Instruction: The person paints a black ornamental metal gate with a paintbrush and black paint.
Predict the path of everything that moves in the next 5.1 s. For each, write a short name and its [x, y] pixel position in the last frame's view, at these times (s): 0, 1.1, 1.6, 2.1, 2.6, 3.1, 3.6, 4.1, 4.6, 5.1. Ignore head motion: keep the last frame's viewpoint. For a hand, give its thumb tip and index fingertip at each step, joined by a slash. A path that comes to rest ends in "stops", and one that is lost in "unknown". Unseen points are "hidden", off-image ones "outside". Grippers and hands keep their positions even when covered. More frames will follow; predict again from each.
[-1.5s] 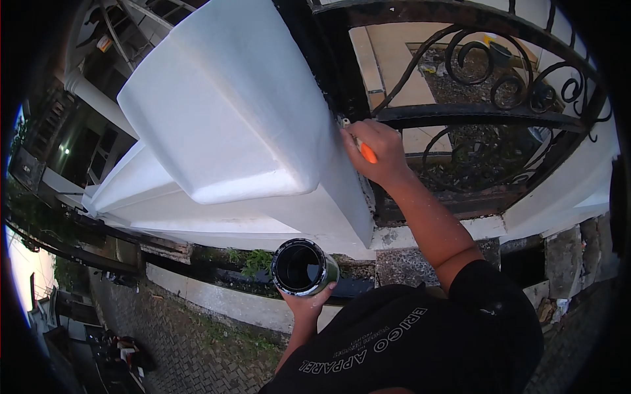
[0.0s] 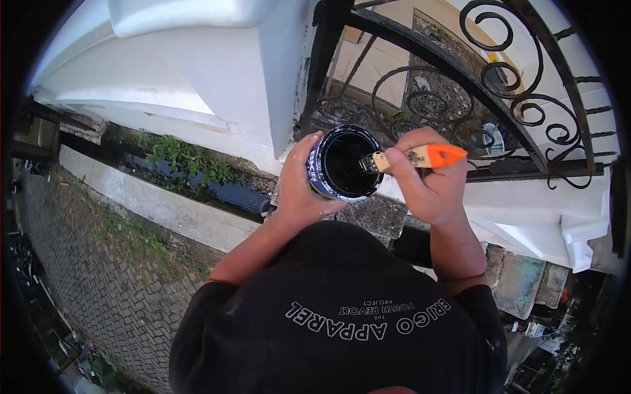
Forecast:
open can of black paint: [346, 164] [309, 150] [230, 166] [220, 168] [223, 163] [222, 174] [232, 170] [242, 175] [281, 148] [329, 152]
paintbrush with orange-tipped handle: [399, 160] [414, 146] [319, 79] [306, 70] [307, 71] [317, 72] [308, 67] [312, 61] [372, 126] [353, 140]
left hand: [347, 197]/[313, 136] [328, 185]/[282, 128] [254, 198]/[214, 148] [243, 195]/[200, 150] [245, 191]/[201, 144] [243, 202]/[209, 154] [249, 197]/[224, 149] [256, 200]/[238, 153] [289, 179]/[264, 122] [332, 181]/[306, 119]
right hand: [391, 150]/[397, 152] [440, 140]/[430, 138] [314, 81]/[319, 74] [304, 72]/[304, 66] [311, 76]/[302, 63] [313, 90]/[306, 73] [302, 82]/[299, 70] [304, 79]/[303, 66] [391, 129]/[384, 125] [348, 135]/[352, 138]

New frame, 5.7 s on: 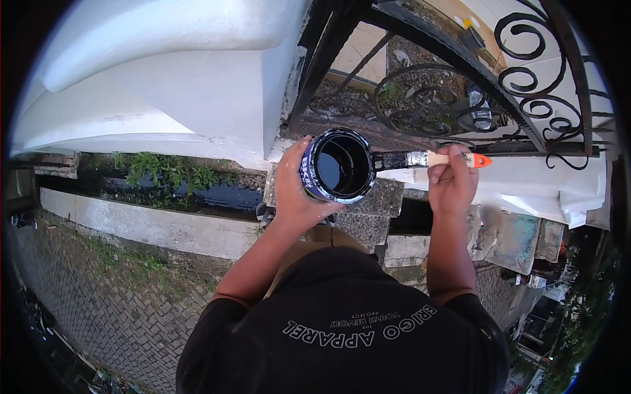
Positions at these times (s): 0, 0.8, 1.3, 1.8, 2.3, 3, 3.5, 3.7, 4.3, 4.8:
open can of black paint: [338, 166] [321, 160] [280, 165] [268, 172] [269, 173] [265, 175] [260, 178] [259, 179] [259, 180] [252, 184]
paintbrush with orange-tipped handle: [432, 160] [422, 189] [365, 98] [337, 63] [318, 69] [316, 56] [323, 30] [328, 22] outside [336, 7]
left hand: [343, 195]/[305, 141] [330, 192]/[285, 137] [308, 200]/[246, 150] [296, 200]/[238, 156] [297, 201]/[241, 156] [292, 206]/[237, 157] [286, 212]/[229, 157] [285, 212]/[232, 156] [283, 213]/[230, 157] [278, 218]/[225, 161]
right hand: [455, 147]/[448, 150] [429, 211]/[420, 202] [371, 102]/[374, 92] [334, 64]/[330, 50] [321, 78]/[314, 56] [310, 59]/[314, 51] [309, 31]/[318, 28] [313, 22]/[323, 19] outside [321, 3]/outside

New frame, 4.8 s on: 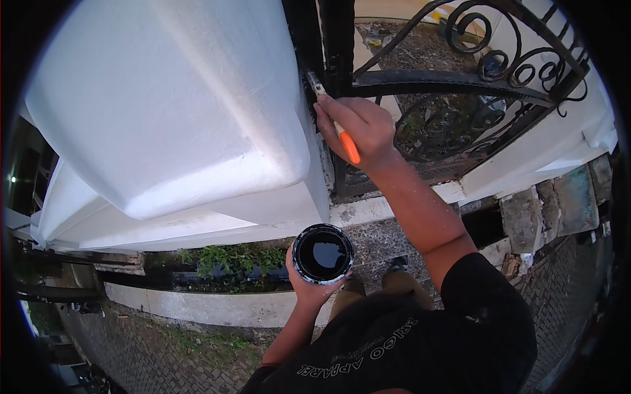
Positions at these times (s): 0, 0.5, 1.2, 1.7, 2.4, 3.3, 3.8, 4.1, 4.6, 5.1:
open can of black paint: [322, 254] [321, 256] [320, 259] [319, 261] [314, 266] [314, 267] [315, 267] [316, 264] [316, 265] [322, 268]
paintbrush with orange-tipped handle: [329, 110] [339, 134] [334, 109] [335, 139] [328, 123] [335, 148] [331, 140] [331, 139] [337, 163] [333, 167]
right hand: [318, 110]/[320, 102] [331, 129]/[332, 122] [326, 111]/[329, 102] [329, 139]/[331, 132] [320, 124]/[321, 113] [327, 145]/[328, 138] [326, 140]/[324, 134] [324, 141]/[325, 138] [332, 160]/[333, 157] [329, 166]/[332, 168]

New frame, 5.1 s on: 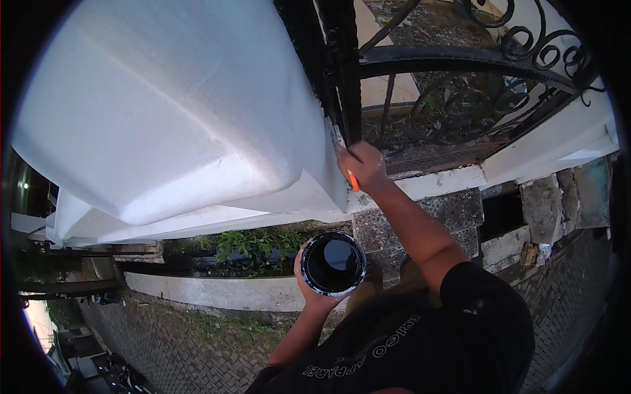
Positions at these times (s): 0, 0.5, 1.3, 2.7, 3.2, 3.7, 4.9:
open can of black paint: [333, 264] [362, 253] [482, 228] [431, 237] [374, 261] [368, 271] [366, 269]
paintbrush with orange-tipped handle: [345, 155] [418, 194] [571, 163] [480, 160] [357, 151] [347, 154] [352, 146]
left hand: [358, 282]/[307, 248] [394, 271]/[332, 245] [502, 242]/[454, 229] [455, 250]/[398, 243] [400, 267]/[342, 267] [393, 275]/[339, 276] [391, 272]/[338, 274]
right hand: [341, 153]/[343, 156] [412, 197]/[413, 193] [576, 164]/[575, 157] [494, 141]/[489, 148] [355, 153]/[350, 148] [346, 155]/[343, 152] [352, 148]/[349, 147]

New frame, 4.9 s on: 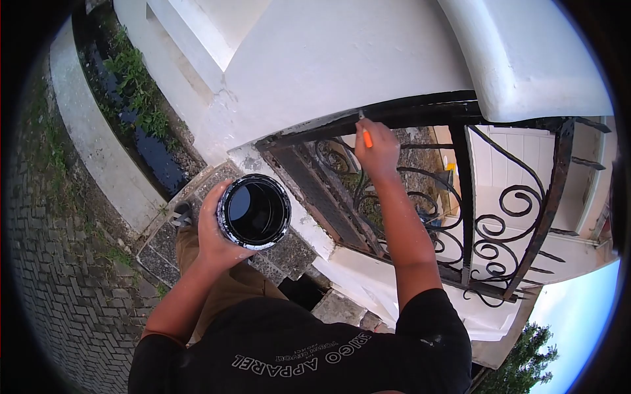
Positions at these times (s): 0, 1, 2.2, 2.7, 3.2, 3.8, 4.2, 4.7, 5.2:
open can of black paint: [253, 212] [254, 214] [249, 218] [247, 219] [245, 219] [250, 217] [251, 218] [251, 219] [267, 229]
paintbrush with orange-tipped handle: [364, 126] [410, 119] [406, 125] [387, 128] [371, 133] [402, 131] [384, 128] [351, 142] [394, 132]
right hand: [359, 126]/[362, 123] [403, 117]/[408, 114] [403, 138]/[399, 120] [385, 144]/[380, 128] [370, 149]/[362, 139] [396, 149]/[392, 133] [380, 145]/[377, 133] [353, 159]/[348, 148] [398, 154]/[389, 138]

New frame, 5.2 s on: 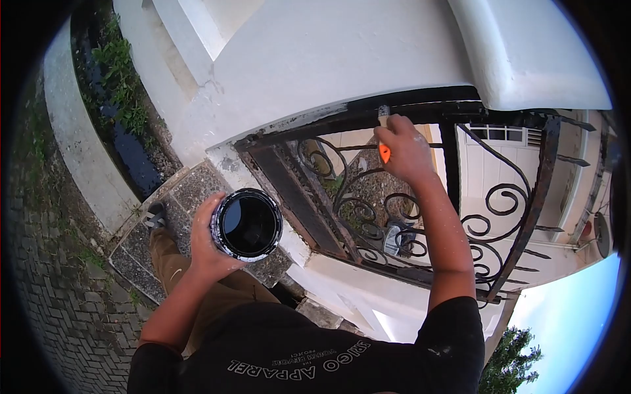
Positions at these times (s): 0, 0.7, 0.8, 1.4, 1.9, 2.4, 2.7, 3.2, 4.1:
open can of black paint: [246, 225] [243, 225] [243, 226] [240, 227] [235, 229] [239, 232] [239, 236] [277, 258] [349, 234]
paintbrush with orange-tipped handle: [384, 128] [416, 124] [419, 124] [406, 129] [396, 120] [357, 127] [320, 131] [346, 245] [426, 269]
left hand: [255, 249]/[214, 198] [255, 252]/[213, 198] [255, 252]/[212, 200] [249, 251]/[209, 201] [248, 254]/[209, 203] [250, 255]/[213, 206] [250, 260]/[214, 212] [296, 287]/[257, 233] [329, 264]/[354, 194]
right hand: [387, 151]/[378, 134] [414, 148]/[408, 129] [416, 148]/[412, 127] [397, 146]/[396, 128] [385, 134]/[385, 118] [351, 144]/[348, 131] [314, 147]/[314, 141] [342, 244]/[345, 239] [428, 264]/[428, 264]

